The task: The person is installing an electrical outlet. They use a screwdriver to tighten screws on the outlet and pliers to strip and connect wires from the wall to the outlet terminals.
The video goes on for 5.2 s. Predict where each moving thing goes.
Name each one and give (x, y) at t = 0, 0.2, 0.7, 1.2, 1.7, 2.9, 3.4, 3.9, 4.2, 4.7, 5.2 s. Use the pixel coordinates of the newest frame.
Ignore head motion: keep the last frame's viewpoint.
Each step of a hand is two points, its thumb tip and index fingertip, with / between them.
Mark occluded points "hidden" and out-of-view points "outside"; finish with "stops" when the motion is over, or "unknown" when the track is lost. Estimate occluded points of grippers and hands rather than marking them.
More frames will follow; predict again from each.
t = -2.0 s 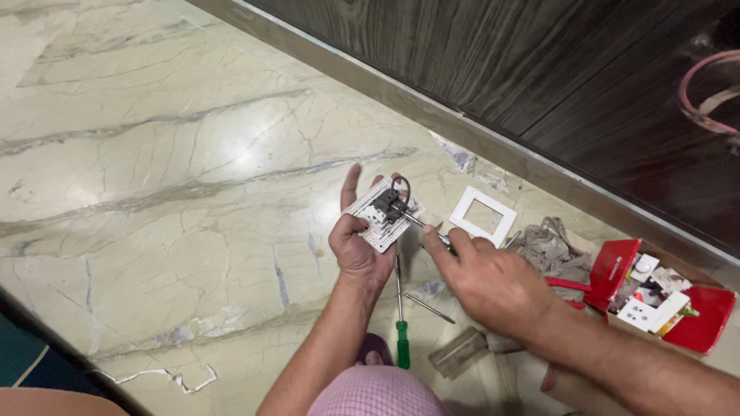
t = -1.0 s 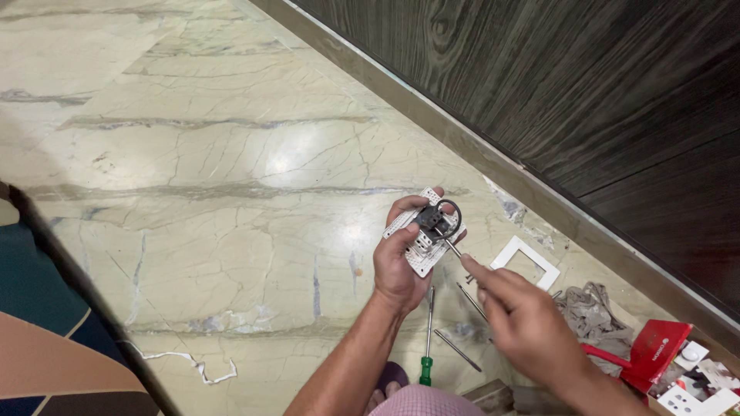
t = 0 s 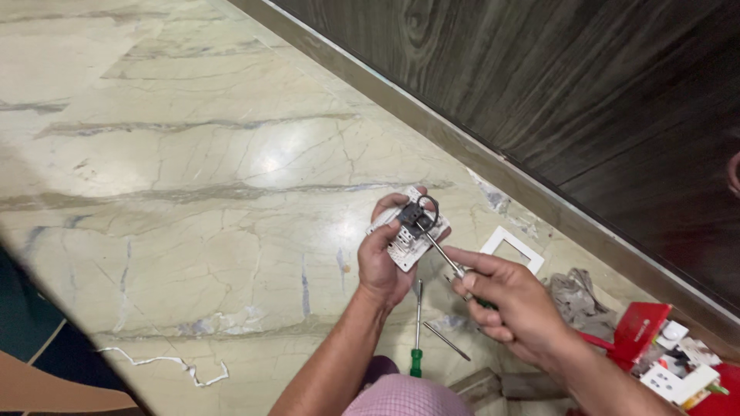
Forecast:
white electrical outlet plate: (409, 229) (412, 229) (413, 229) (414, 229) (414, 217) (417, 214) (432, 211) (436, 212) (454, 226) (469, 240) (472, 243)
screwdriver with dark green handle: (460, 274) (467, 262) (469, 265) (464, 276) (468, 266) (473, 265) (490, 260) (539, 259) (496, 228) (504, 233) (520, 240)
left hand: (399, 225)/(404, 200) (402, 225)/(410, 199) (405, 225)/(413, 200) (408, 224)/(415, 201) (407, 214)/(413, 190) (413, 211)/(419, 185) (436, 226)/(445, 174) (442, 243)/(437, 170) (456, 259)/(455, 182) (470, 274)/(472, 194) (473, 278)/(501, 214)
right hand: (460, 287)/(443, 257) (474, 298)/(453, 250) (472, 295)/(449, 252) (472, 287)/(459, 247) (472, 281)/(453, 249) (469, 285)/(463, 242) (497, 280)/(490, 240) (518, 259)/(524, 254) (477, 233)/(479, 217) (485, 239)/(488, 230) (489, 246)/(494, 243)

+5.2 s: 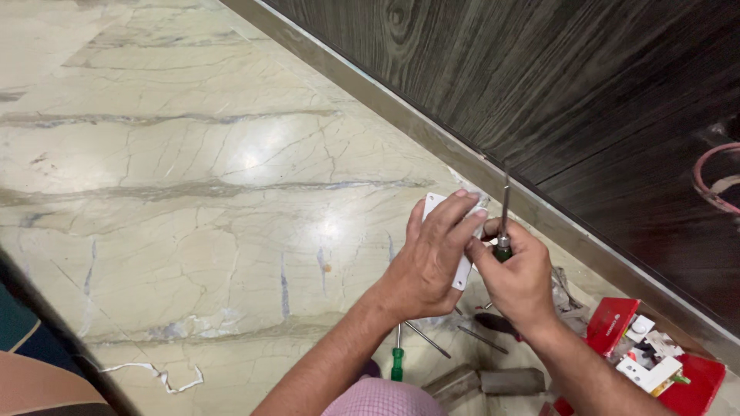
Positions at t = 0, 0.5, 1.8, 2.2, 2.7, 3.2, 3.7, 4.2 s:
white electrical outlet plate: (456, 238) (460, 241) (441, 246) (462, 267) (408, 239) (408, 240) (430, 262) (453, 293)
screwdriver with dark green handle: (503, 235) (519, 231) (544, 284) (579, 267) (470, 287) (443, 313) (469, 323) (469, 323)
left hand: (457, 273)/(484, 209) (439, 228)/(441, 222) (385, 223)/(452, 197) (413, 249)/(495, 211) (362, 216)/(417, 208) (361, 219)/(413, 213) (403, 228)/(452, 234) (439, 252)/(483, 288)
right hand: (472, 241)/(477, 237) (479, 238)/(488, 246) (503, 263)/(503, 249) (539, 246)/(542, 227) (473, 295)/(468, 282) (453, 327)/(443, 310) (481, 256)/(479, 236) (472, 276)/(460, 264)

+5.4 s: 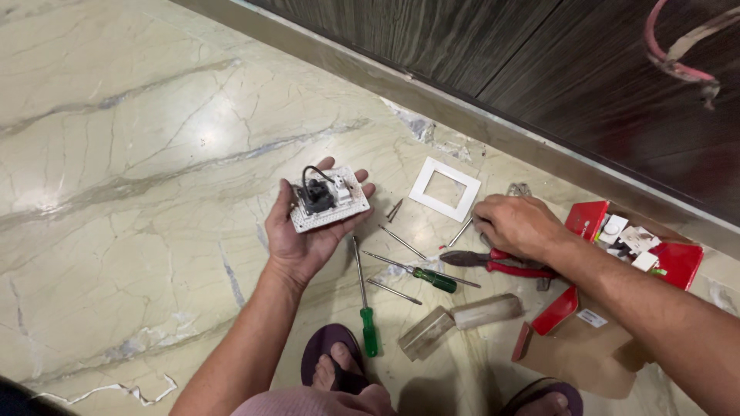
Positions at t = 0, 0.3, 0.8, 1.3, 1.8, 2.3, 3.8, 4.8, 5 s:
white electrical outlet plate: (327, 199) (333, 199) (375, 177) (517, 204) outside (678, 243) (428, 209) (404, 204) (428, 217)
left hand: (279, 176)/(332, 158) (276, 176)/(322, 157) (310, 188)/(338, 155) (371, 176)/(410, 165) (454, 189)/(475, 205) (460, 191)/(479, 197) (353, 189)/(366, 179) (348, 209)/(337, 217) (345, 212)/(329, 206)
right hand: (480, 226)/(483, 223) (482, 228)/(487, 224) (556, 219)/(558, 213) (508, 268)/(498, 262) (531, 231)/(524, 251) (549, 211)/(534, 228) (514, 222)/(516, 220) (503, 274)/(495, 259) (514, 263)/(499, 249)

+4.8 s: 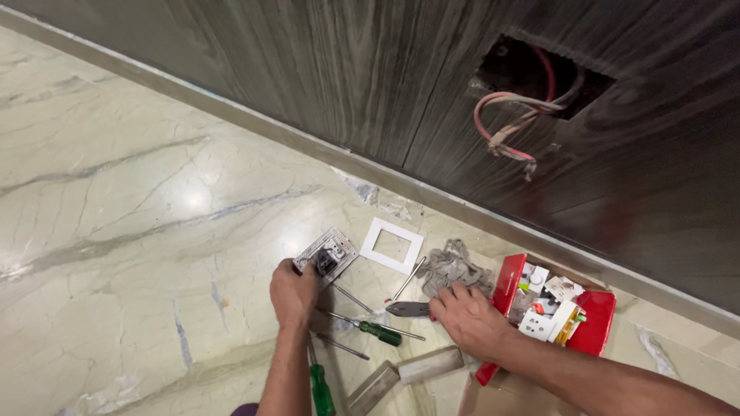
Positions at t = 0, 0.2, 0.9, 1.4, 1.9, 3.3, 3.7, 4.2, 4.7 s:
red-handled pliers: (432, 310) (438, 308) (444, 310) (479, 304) (573, 265) (557, 252) (557, 252) (559, 253) (556, 259)
red and black wires: (478, 112) (478, 112) (474, 125) (460, 141) (496, 167) (498, 178) (496, 176) (478, 167) (485, 169)
left hand: (309, 263)/(300, 271) (304, 266)/(290, 261) (470, 152)/(476, 130) (449, 177)/(452, 163) (477, 193)/(474, 171) (479, 202)/(475, 182) (476, 203)/(472, 181) (467, 196)/(461, 189) (462, 199)/(469, 189)
right hand: (449, 321)/(441, 307) (458, 310)/(445, 297) (455, 344)/(457, 338) (509, 343)/(486, 338) (597, 310)/(590, 274) (593, 291)/(587, 259) (592, 291)/(584, 260) (601, 289)/(592, 263) (578, 293)/(586, 283)

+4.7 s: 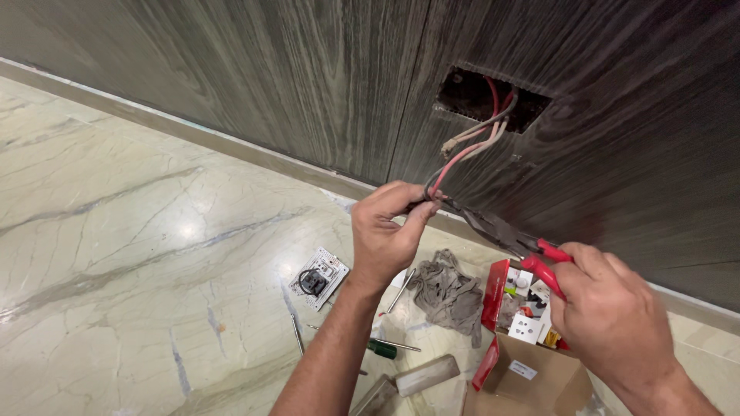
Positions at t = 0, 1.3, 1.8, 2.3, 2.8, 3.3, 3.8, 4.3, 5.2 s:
red-handled pliers: (533, 253) (527, 245) (528, 246) (529, 246) (528, 248) (527, 253) (507, 271) (497, 286) (431, 290)
red and black wires: (441, 174) (428, 167) (431, 167) (431, 167) (431, 168) (439, 174) (443, 177) (434, 175) (429, 145)
left hand: (430, 203)/(435, 194) (423, 191)/(419, 190) (426, 190)/(422, 193) (427, 191)/(421, 193) (425, 193)/(422, 195) (429, 197)/(425, 197) (427, 197)/(424, 194) (422, 192)/(422, 190) (298, 298)/(280, 277)
right hand: (549, 284)/(556, 274) (560, 273)/(551, 245) (556, 268)/(551, 244) (557, 272)/(548, 245) (559, 274)/(550, 247) (556, 279)/(548, 261) (530, 316)/(517, 321) (536, 334)/(499, 324) (463, 304)/(462, 294)

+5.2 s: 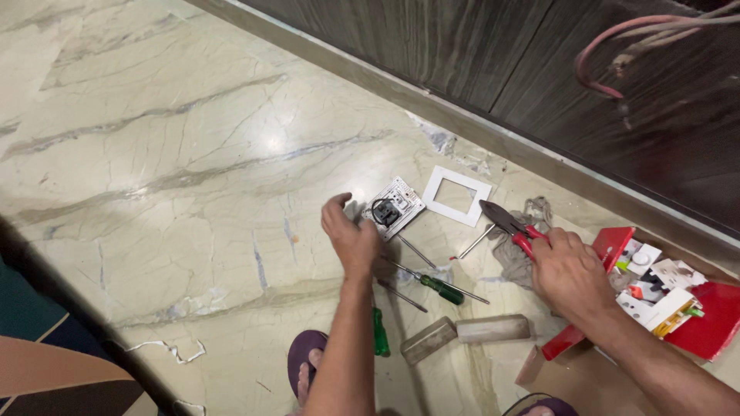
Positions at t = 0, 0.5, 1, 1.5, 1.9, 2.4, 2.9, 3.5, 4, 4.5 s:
white electrical outlet plate: (393, 208) (394, 209) (395, 214) (491, 230) (481, 249) (496, 250) (428, 234) (403, 224) (398, 224) (392, 223)
left hand: (364, 221)/(349, 197) (395, 238)/(371, 202) (401, 238)/(371, 198) (460, 256)/(448, 199) (442, 210)/(473, 218) (471, 218)/(523, 232) (412, 209)/(422, 212) (380, 200)/(374, 195) (519, 68)/(532, 40) (524, 88)/(540, 83)
right hand: (540, 262)/(542, 252) (533, 270)/(540, 251) (518, 257)/(531, 227) (514, 223)/(504, 230) (506, 230)/(496, 236) (519, 223)/(512, 221) (530, 228)/(536, 216) (520, 261)/(533, 232) (525, 258)/(538, 235) (681, 173)/(676, 166)

